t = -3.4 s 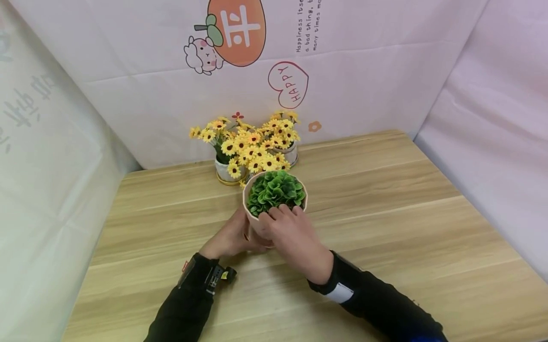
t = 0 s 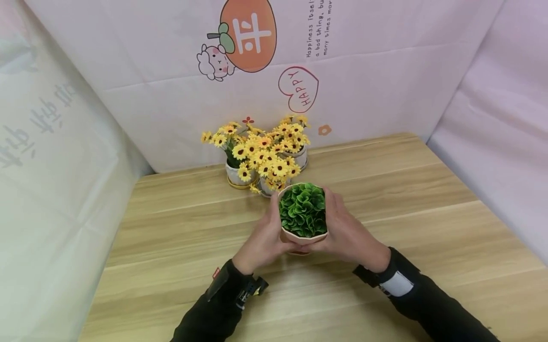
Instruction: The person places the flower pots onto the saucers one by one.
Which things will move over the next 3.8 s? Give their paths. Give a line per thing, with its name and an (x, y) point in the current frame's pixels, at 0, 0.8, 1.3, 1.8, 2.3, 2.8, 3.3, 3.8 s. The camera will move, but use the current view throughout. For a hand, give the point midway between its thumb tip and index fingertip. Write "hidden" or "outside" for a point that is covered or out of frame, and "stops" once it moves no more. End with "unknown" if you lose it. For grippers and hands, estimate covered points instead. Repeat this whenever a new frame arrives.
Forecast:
pink pot with green leafy plant: (302, 216) (324, 211) (329, 205) (332, 197) (333, 187) (332, 178) (330, 171) (328, 166)
pink plastic saucer: (299, 249) (318, 245) (324, 238) (327, 229) (328, 219) (328, 211) (327, 203) (325, 197)
left hand: (297, 216) (318, 211) (320, 205) (324, 196) (323, 185) (322, 174) (320, 168) (320, 165)
right hand: (313, 217) (335, 214) (344, 208) (346, 200) (346, 191) (346, 182) (345, 174) (341, 168)

